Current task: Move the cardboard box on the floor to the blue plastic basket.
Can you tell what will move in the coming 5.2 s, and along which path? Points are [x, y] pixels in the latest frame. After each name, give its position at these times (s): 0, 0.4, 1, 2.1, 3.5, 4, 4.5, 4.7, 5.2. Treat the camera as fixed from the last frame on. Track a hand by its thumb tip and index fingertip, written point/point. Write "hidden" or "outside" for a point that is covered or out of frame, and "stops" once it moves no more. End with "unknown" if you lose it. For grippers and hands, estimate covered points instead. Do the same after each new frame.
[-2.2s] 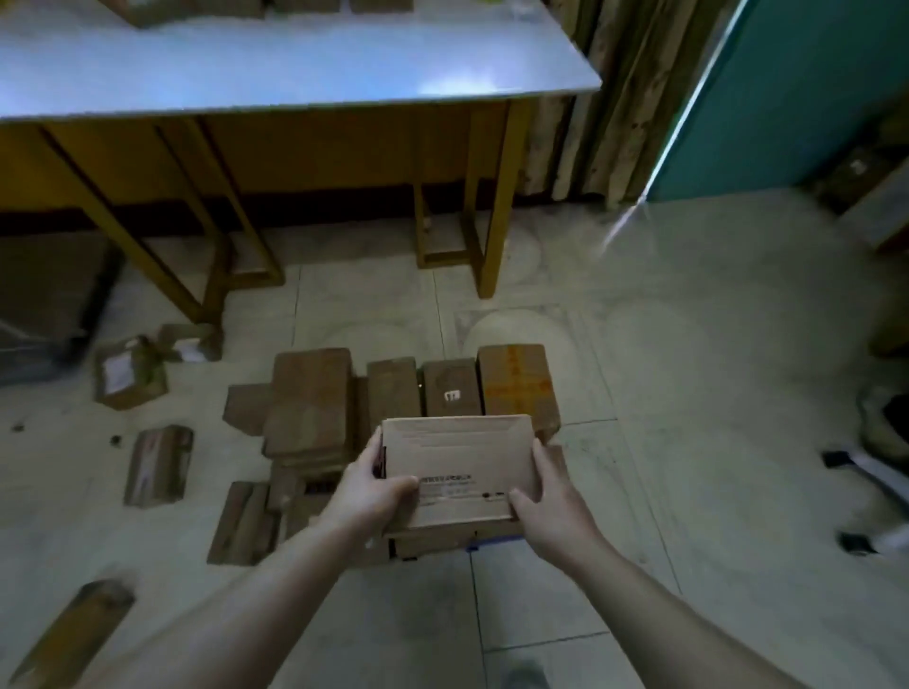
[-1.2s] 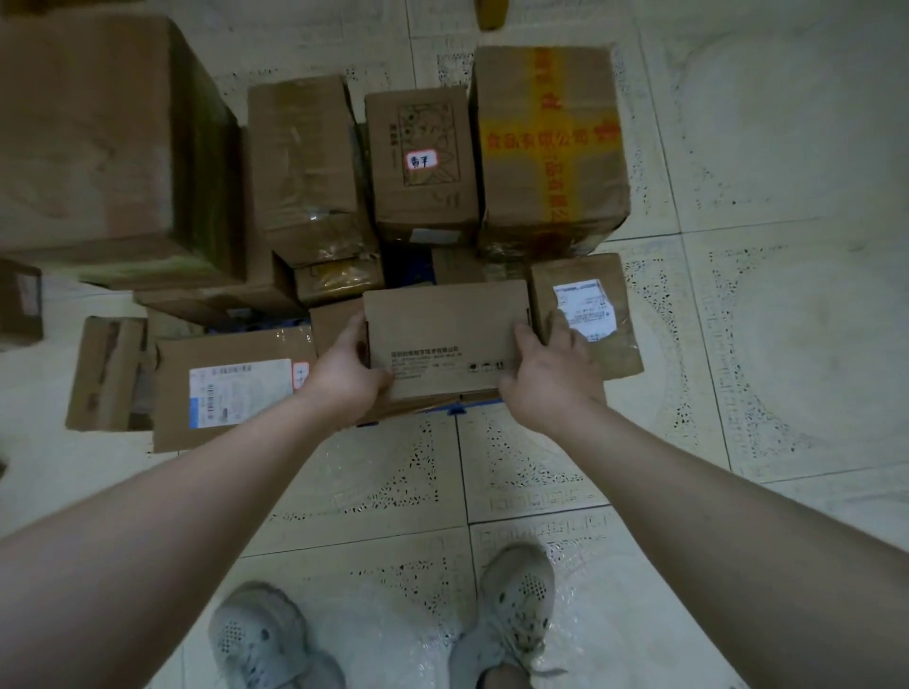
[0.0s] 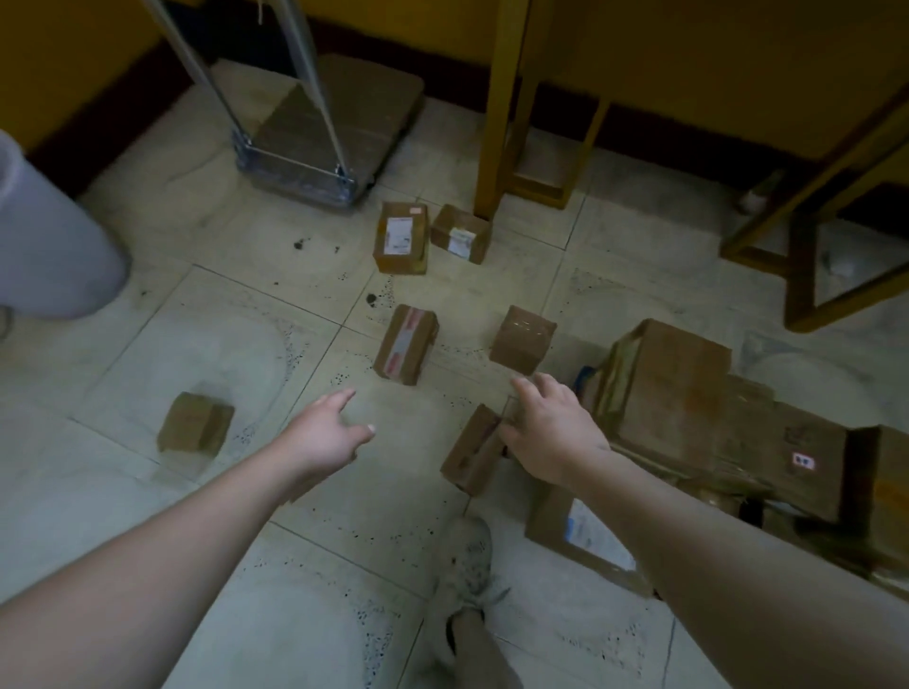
cardboard box with red and white tape: [406, 344] [406, 344] [407, 343] [226, 46] hidden hidden outside outside outside
left hand: [373, 421]/[352, 381] [359, 358]/[343, 337] [382, 348]/[369, 342] [41, 62]/outside unknown
right hand: [501, 420]/[514, 366] [455, 364]/[469, 337] [406, 351]/[426, 351] [154, 43]/[350, 86] unknown

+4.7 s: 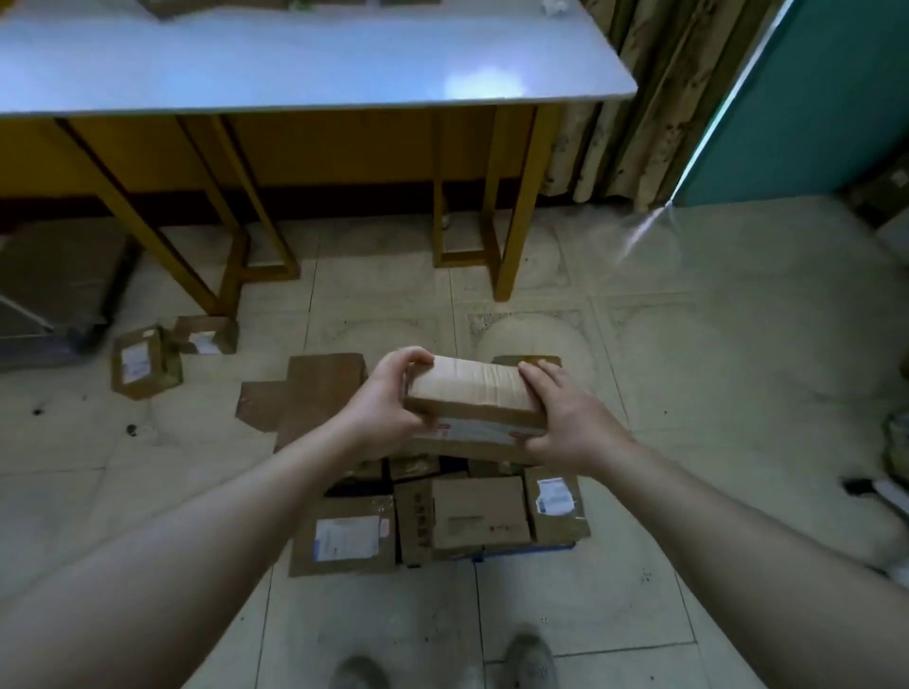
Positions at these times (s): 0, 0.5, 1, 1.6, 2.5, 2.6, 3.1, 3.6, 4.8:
cardboard box with red and white tape: [474, 402] [473, 444] [453, 455] [455, 453] [469, 464] stops
left hand: [439, 423]/[435, 355] [449, 505]/[416, 460] [450, 559]/[465, 514] [443, 546]/[458, 519] [466, 555]/[469, 521] [472, 561]/[469, 522] [409, 469]/[407, 438] [397, 461]/[391, 433] outside
right hand: [512, 437]/[522, 353] [505, 457]/[496, 417] [487, 465]/[476, 432] [487, 469]/[480, 434] [499, 481]/[491, 445] [498, 484]/[492, 448] [463, 455]/[460, 421] [424, 440]/[421, 429] [269, 471]/[299, 397]

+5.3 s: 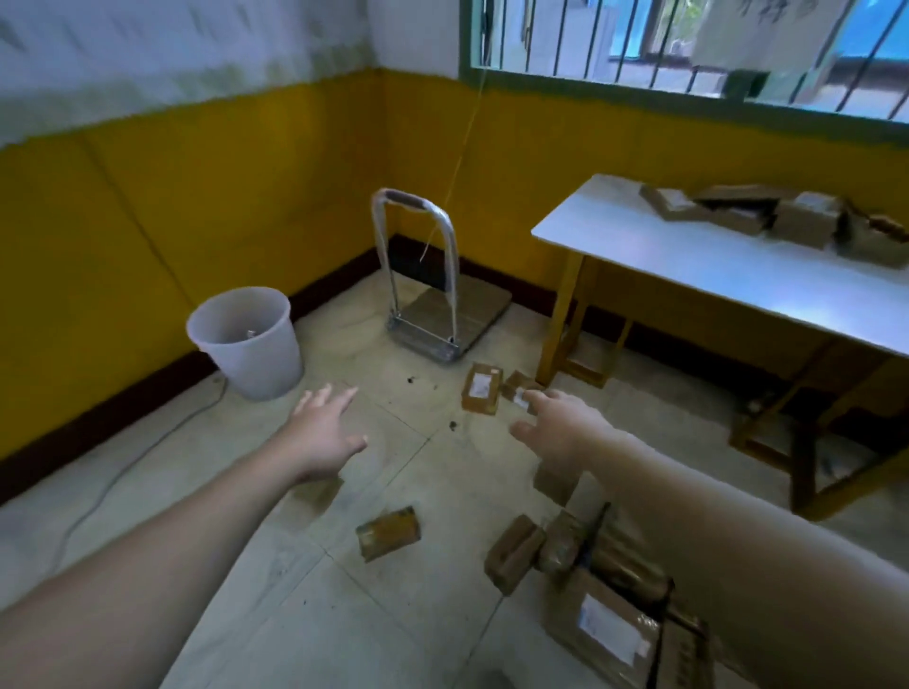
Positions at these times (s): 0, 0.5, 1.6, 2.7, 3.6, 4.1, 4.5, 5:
small box wrapped in shiny tape: [318, 492] [318, 492] [316, 487] [320, 346] [685, 472] outside [901, 549] [679, 621]
left hand: [369, 432]/[351, 380] [247, 375]/[231, 350] [303, 471]/[293, 466] [284, 316]/[295, 300] [621, 412]/[640, 387] outside outside/[894, 489] [692, 600]/[679, 570]
right hand: [508, 423]/[520, 389] [358, 357]/[372, 342] [319, 480]/[338, 486] [304, 331]/[311, 323] [680, 466]/[711, 476] outside outside [761, 648]/[783, 639]

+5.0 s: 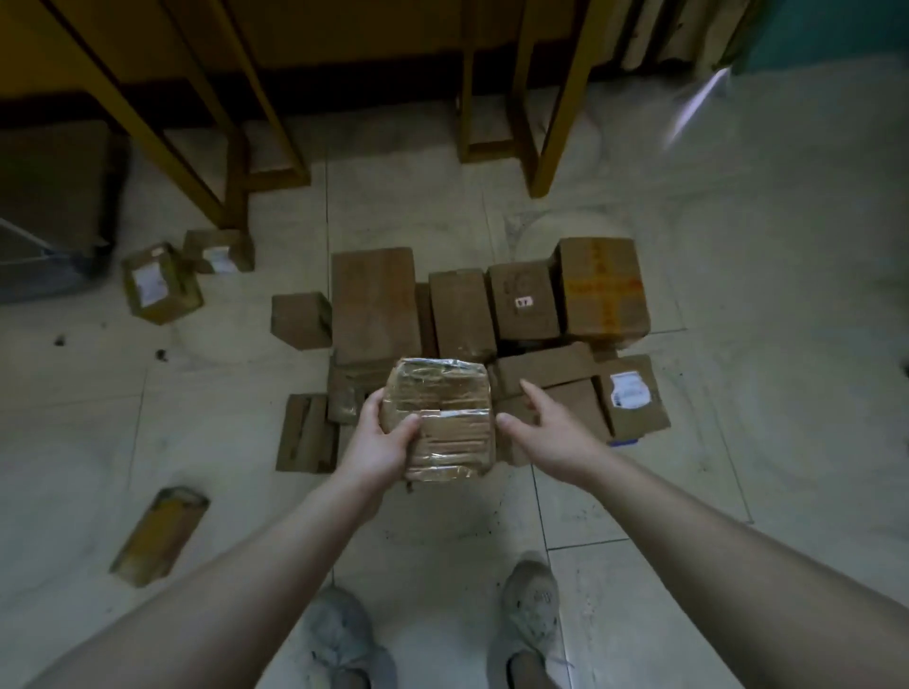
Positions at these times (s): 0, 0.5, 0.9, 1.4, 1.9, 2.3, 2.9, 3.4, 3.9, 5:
small box wrapped in shiny tape: [440, 418] [454, 421] [459, 421] [460, 423] [472, 417] stops
cardboard box with white shipping label: [305, 433] [305, 433] [305, 433] [305, 433] [305, 433] [305, 434] [207, 420] outside hidden [130, 360]
left hand: [413, 414]/[394, 385] [444, 423]/[436, 417] [447, 420]/[435, 413] [371, 430]/[346, 419] [212, 459]/[205, 439] [273, 444]/[264, 434] [171, 440]/[156, 426] outside unknown
right hand: [495, 411]/[520, 372] [513, 424]/[513, 374] [515, 421]/[513, 380] [440, 422]/[439, 376] [262, 464]/[288, 433] [291, 441]/[320, 432] [193, 441]/[215, 419] outside unknown

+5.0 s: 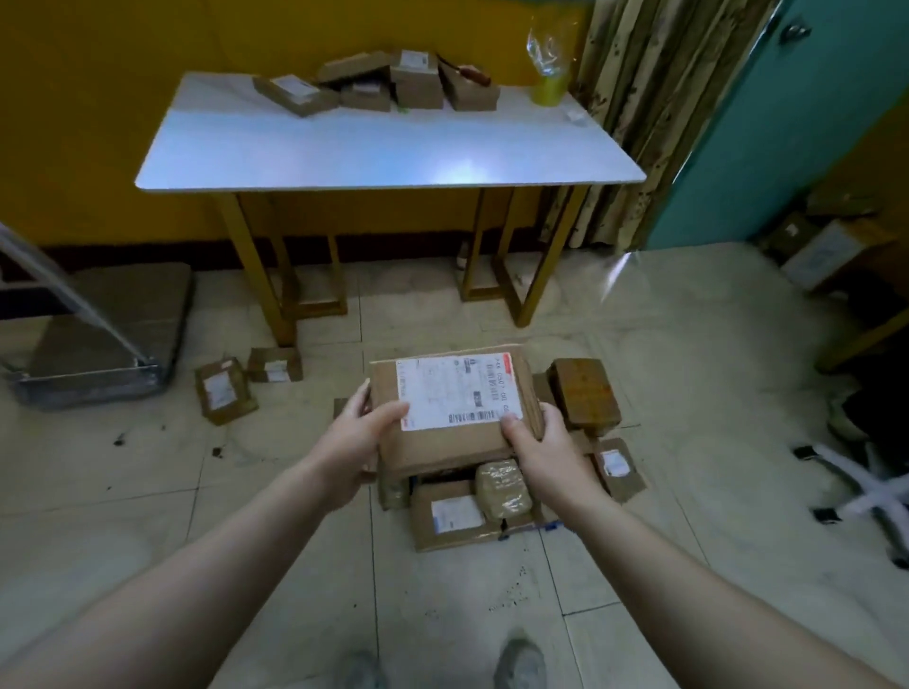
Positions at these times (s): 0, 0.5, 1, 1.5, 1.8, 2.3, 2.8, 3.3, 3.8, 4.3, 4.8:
cardboard box with white shipping label: [453, 408] [436, 491] [440, 502] stops
cardboard box with handwritten characters: [389, 473] [389, 473] [389, 473] [389, 473] [389, 473] [389, 473] [389, 473] [389, 473] [389, 473] [388, 475] [371, 481]
left hand: [408, 401]/[386, 379] [411, 492]/[389, 485] [418, 501]/[399, 495] [421, 500]/[416, 500] [421, 497]/[416, 500] [416, 490]/[415, 496] [406, 491]/[388, 491] [314, 512]/[301, 509] [325, 480]/[317, 467] [378, 462]/[374, 443] [368, 468]/[361, 463]
right hand: [506, 409]/[520, 401] [471, 492]/[475, 470] [469, 505]/[480, 474] [471, 507]/[474, 476] [469, 506]/[469, 478] [467, 505]/[469, 476] [460, 501]/[464, 471] [369, 506]/[377, 478] [345, 512]/[365, 495] [369, 497]/[397, 489] [369, 493]/[379, 488]

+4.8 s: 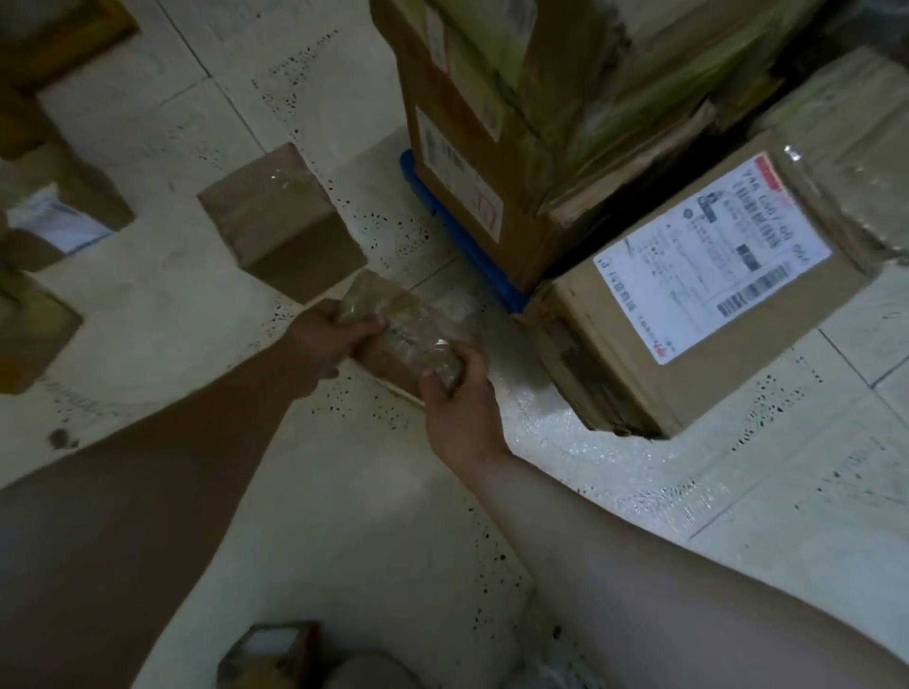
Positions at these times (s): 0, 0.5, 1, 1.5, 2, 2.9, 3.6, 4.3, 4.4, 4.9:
cardboard box with handwritten characters: [406, 338] hidden hidden hidden hidden hidden outside outside outside outside

